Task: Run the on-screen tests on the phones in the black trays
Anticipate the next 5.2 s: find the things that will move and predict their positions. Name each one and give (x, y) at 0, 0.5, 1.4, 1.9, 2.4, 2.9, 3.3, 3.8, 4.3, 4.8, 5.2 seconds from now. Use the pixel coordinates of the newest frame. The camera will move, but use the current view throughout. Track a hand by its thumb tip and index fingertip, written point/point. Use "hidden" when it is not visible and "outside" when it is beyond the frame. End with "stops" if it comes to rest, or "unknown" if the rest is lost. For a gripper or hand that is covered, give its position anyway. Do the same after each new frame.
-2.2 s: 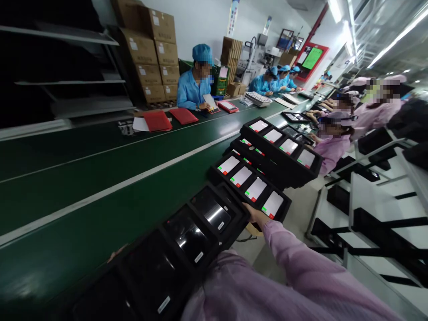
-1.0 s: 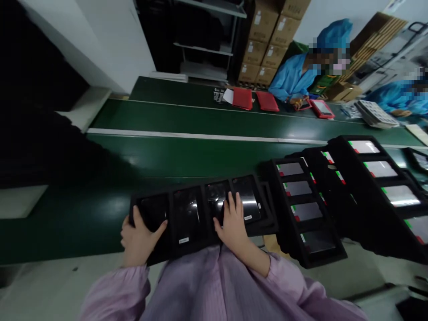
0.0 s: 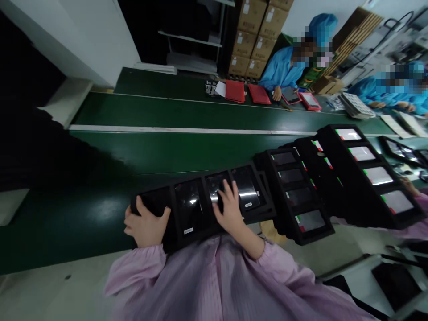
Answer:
left hand: (165, 202)/(134, 196) (164, 202)/(136, 197) (159, 204)/(134, 194) (149, 222)/(131, 213) (147, 207)/(123, 204) (145, 215)/(137, 208) (148, 233)/(133, 218) (149, 236)/(132, 218) (154, 226)/(134, 214) (149, 229)/(130, 214) (150, 223)/(133, 211)
right hand: (214, 203)/(213, 191) (219, 198)/(220, 188) (246, 186)/(246, 183) (236, 208)/(230, 203) (247, 199)/(240, 192) (193, 229)/(191, 222) (205, 220)/(199, 214) (196, 227)/(190, 219) (227, 220)/(220, 219) (239, 208)/(232, 206) (254, 201)/(248, 202)

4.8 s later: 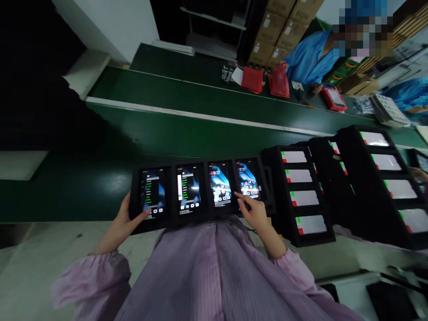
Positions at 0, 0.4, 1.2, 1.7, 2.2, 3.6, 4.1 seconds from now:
left hand: (148, 204)/(133, 189) (149, 200)/(136, 186) (149, 199)/(133, 185) (150, 196)/(132, 184) (145, 190)/(136, 183) (145, 179)/(143, 179) (142, 181)/(142, 180)
right hand: (238, 199)/(232, 196) (255, 195)/(249, 196) (233, 195)/(226, 190) (248, 184)/(243, 181) (196, 194)/(192, 187) (210, 182)/(203, 176) (234, 178)/(229, 173)

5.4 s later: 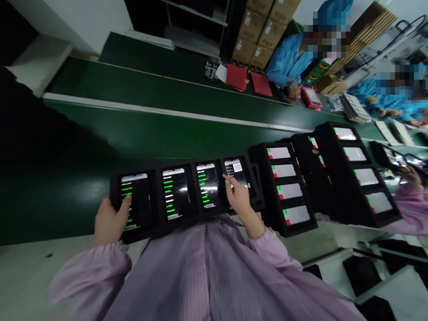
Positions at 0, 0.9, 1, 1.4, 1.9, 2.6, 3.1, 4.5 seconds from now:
left hand: (128, 194)/(123, 195) (127, 194)/(117, 199) (127, 194)/(121, 198) (125, 193)/(122, 196) (124, 193)/(120, 196) (118, 193)/(120, 192) (120, 192)/(121, 190) (126, 219)/(117, 208)
right hand: (224, 180)/(219, 175) (241, 176)/(235, 173) (240, 175)/(233, 172) (237, 172)/(231, 169) (238, 175)/(231, 173) (202, 186)/(196, 183) (178, 189)/(174, 183) (202, 214)/(195, 206)

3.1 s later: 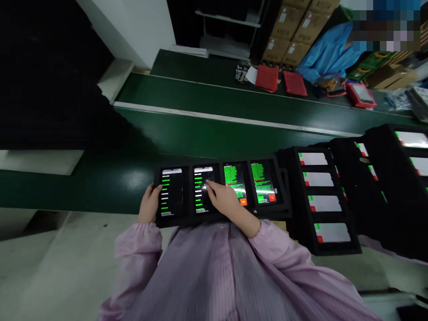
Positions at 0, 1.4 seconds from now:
left hand: (160, 183)/(161, 182) (163, 207)/(157, 197)
right hand: (206, 187)/(202, 181) (226, 214)/(219, 205)

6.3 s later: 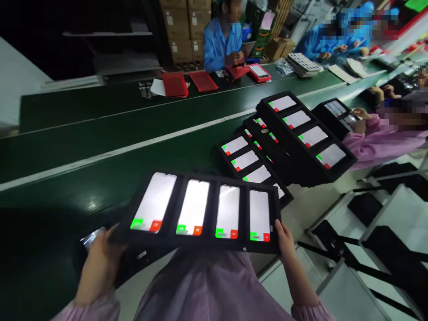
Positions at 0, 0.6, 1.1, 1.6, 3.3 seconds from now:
black tray with four phones: (206, 211) (256, 167) stops
black tray with four phones: (147, 254) (163, 221) (164, 218) (162, 217) (166, 207)
right hand: (271, 217)/(268, 220) (276, 205)/(279, 207) (150, 238)/(146, 235) (154, 225)/(151, 220) unknown

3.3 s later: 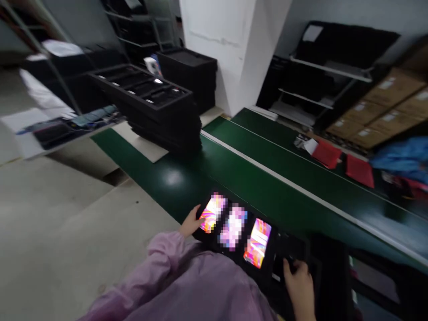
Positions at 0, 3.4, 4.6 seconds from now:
left hand: (204, 218)/(202, 205) (213, 222)/(208, 204) (216, 216)/(208, 202)

